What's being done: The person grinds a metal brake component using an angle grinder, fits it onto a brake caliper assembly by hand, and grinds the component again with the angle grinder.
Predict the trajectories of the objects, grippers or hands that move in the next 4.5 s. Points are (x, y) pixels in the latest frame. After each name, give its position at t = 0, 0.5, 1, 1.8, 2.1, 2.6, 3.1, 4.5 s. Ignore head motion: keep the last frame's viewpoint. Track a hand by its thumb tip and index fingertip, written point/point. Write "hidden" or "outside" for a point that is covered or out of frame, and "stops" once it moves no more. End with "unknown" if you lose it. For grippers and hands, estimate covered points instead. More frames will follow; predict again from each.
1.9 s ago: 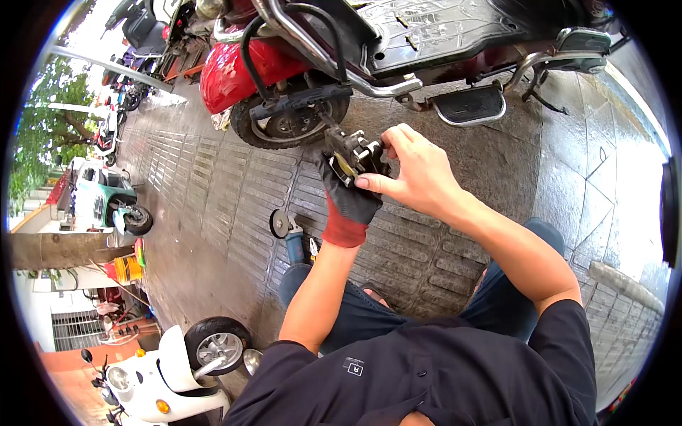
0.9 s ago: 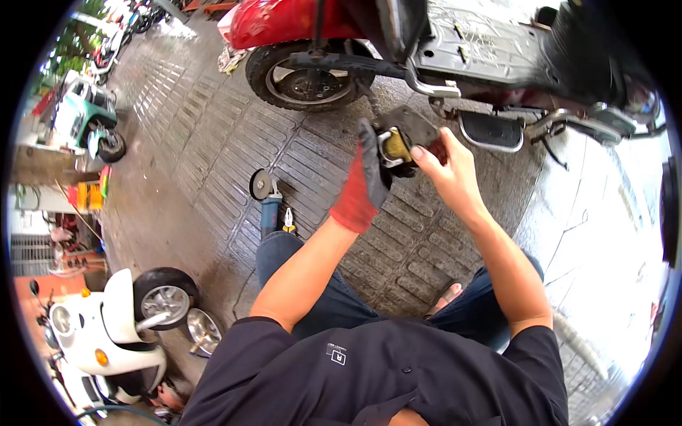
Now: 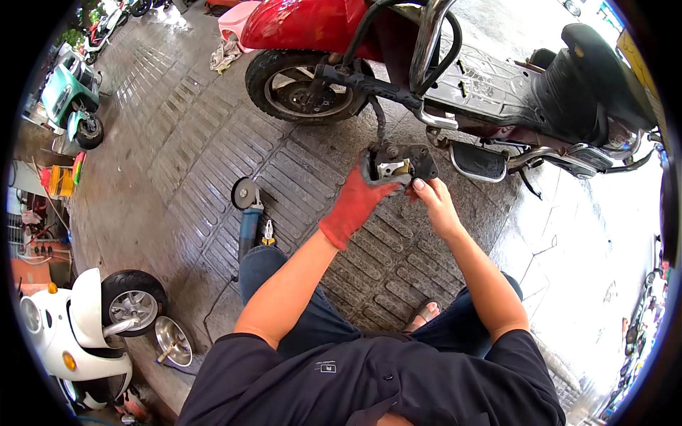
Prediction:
brass-coloured brake pad: (401, 167) (400, 167) (401, 170) (398, 170) (398, 171) (395, 176) (394, 183) (385, 195)
left hand: (396, 183)/(387, 156) (400, 183)/(388, 155) (399, 185)/(386, 157) (393, 182)/(384, 160) (397, 182)/(390, 160) (394, 184)/(379, 159) (387, 174)/(385, 162) (380, 176)/(390, 168)
right hand: (416, 181)/(409, 183) (418, 183)/(422, 163) (430, 153)/(424, 161) (422, 160)/(417, 169) (422, 160)/(420, 171) (421, 161)/(417, 170) (423, 159)/(419, 170) (443, 159)/(430, 164)

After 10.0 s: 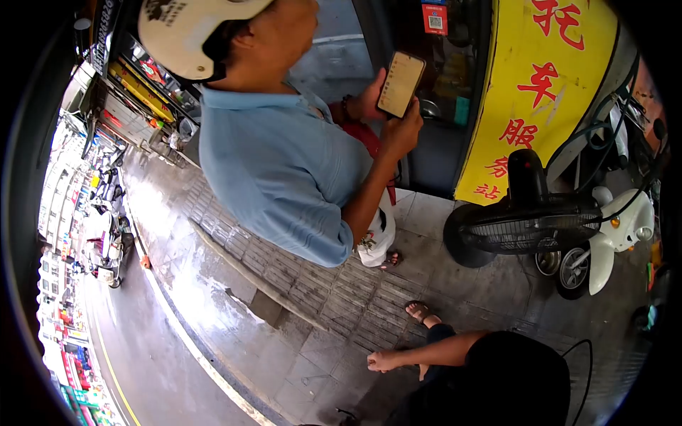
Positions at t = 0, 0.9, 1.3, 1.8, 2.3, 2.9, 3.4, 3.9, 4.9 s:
left hand: (344, 399)/(348, 396) (324, 340)/(331, 332) (315, 366)/(319, 364) (350, 322)/(354, 318) (355, 372)/(356, 372) (346, 350)/(352, 348) (350, 365)/(353, 363) (331, 351)/(337, 349) (302, 324)/(305, 325)
right hand: (368, 368)/(373, 367) (345, 334)/(353, 340) (360, 340)/(369, 343) (394, 299)/(397, 298) (404, 297)/(408, 298) (404, 295)/(405, 294) (403, 303)/(405, 303) (414, 288)/(415, 291) (391, 293)/(395, 297)

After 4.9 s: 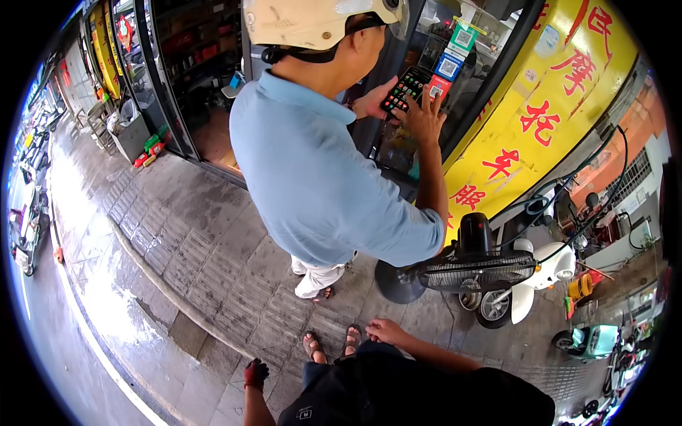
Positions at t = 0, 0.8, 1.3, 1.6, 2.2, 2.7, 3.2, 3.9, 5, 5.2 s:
left hand: (257, 359)/(260, 360) (290, 344)/(293, 344) (268, 316)/(270, 319) (267, 321)/(268, 324) (272, 317)/(273, 320) (273, 315)/(274, 319) (275, 315)/(276, 317) (270, 315)/(271, 319) stops
right hand: (367, 328)/(367, 331) (401, 312)/(399, 315) (382, 316)/(382, 317) (378, 320)/(377, 322) (377, 314)/(378, 315) (377, 314)/(377, 315) (377, 314)/(378, 316) (376, 311)/(377, 313) stops

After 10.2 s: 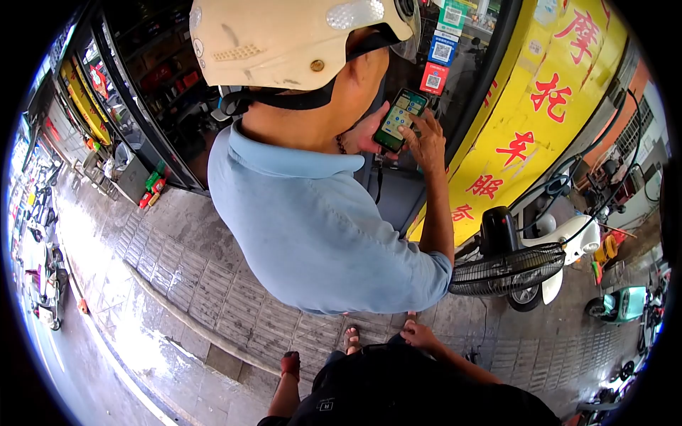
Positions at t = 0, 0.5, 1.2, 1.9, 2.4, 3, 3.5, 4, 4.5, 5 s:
left hand: (296, 351)/(298, 355) (295, 353)/(297, 354) (290, 357)/(292, 360) (296, 364)/(298, 363) (296, 370)/(297, 373) stops
right hand: (401, 333)/(404, 334) (402, 334)/(404, 334) (421, 98)/(429, 93) (415, 102)/(417, 91) (417, 101)/(416, 91) (409, 105)/(414, 92) (414, 101)/(414, 92) (410, 107)/(415, 92) (413, 103)/(417, 89) (424, 101)/(426, 88)

